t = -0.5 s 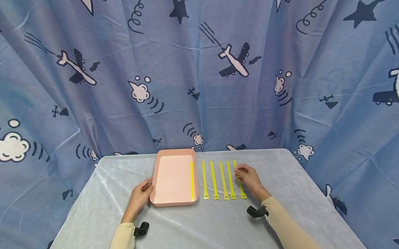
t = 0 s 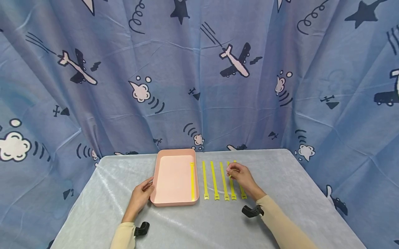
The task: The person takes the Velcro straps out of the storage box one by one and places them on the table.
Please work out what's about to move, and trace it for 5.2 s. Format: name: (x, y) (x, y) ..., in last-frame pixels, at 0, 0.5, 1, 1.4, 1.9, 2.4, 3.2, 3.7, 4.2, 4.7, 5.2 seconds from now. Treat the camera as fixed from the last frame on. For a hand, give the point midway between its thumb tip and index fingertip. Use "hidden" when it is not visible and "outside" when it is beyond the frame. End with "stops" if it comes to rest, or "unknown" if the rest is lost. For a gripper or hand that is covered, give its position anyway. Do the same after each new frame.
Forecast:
right hand: (233, 169) (225, 169) (219, 168) (213, 168) (205, 167) (197, 170) (192, 180) (193, 182) (191, 187) (190, 184) (189, 184)

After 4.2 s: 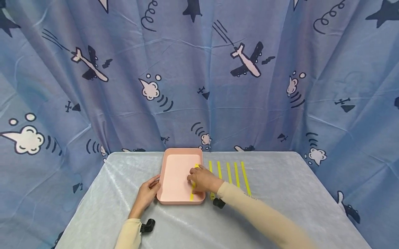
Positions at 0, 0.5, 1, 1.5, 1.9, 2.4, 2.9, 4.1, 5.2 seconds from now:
yellow Velcro strap: (194, 183) (193, 183) (194, 183) (190, 182) (188, 180) (189, 178) (194, 175) (208, 172) (225, 167)
right hand: (198, 187) (197, 183) (196, 183) (195, 182) (195, 179) (197, 178) (199, 175) (212, 169) (229, 163)

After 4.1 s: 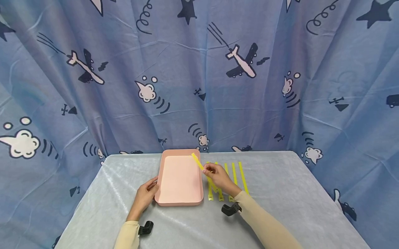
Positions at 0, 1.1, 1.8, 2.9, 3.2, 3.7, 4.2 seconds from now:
yellow Velcro strap: (205, 172) (222, 167) (236, 170) (254, 176) (255, 179) stops
right hand: (209, 170) (227, 163) (241, 163) (259, 168) (260, 171) stops

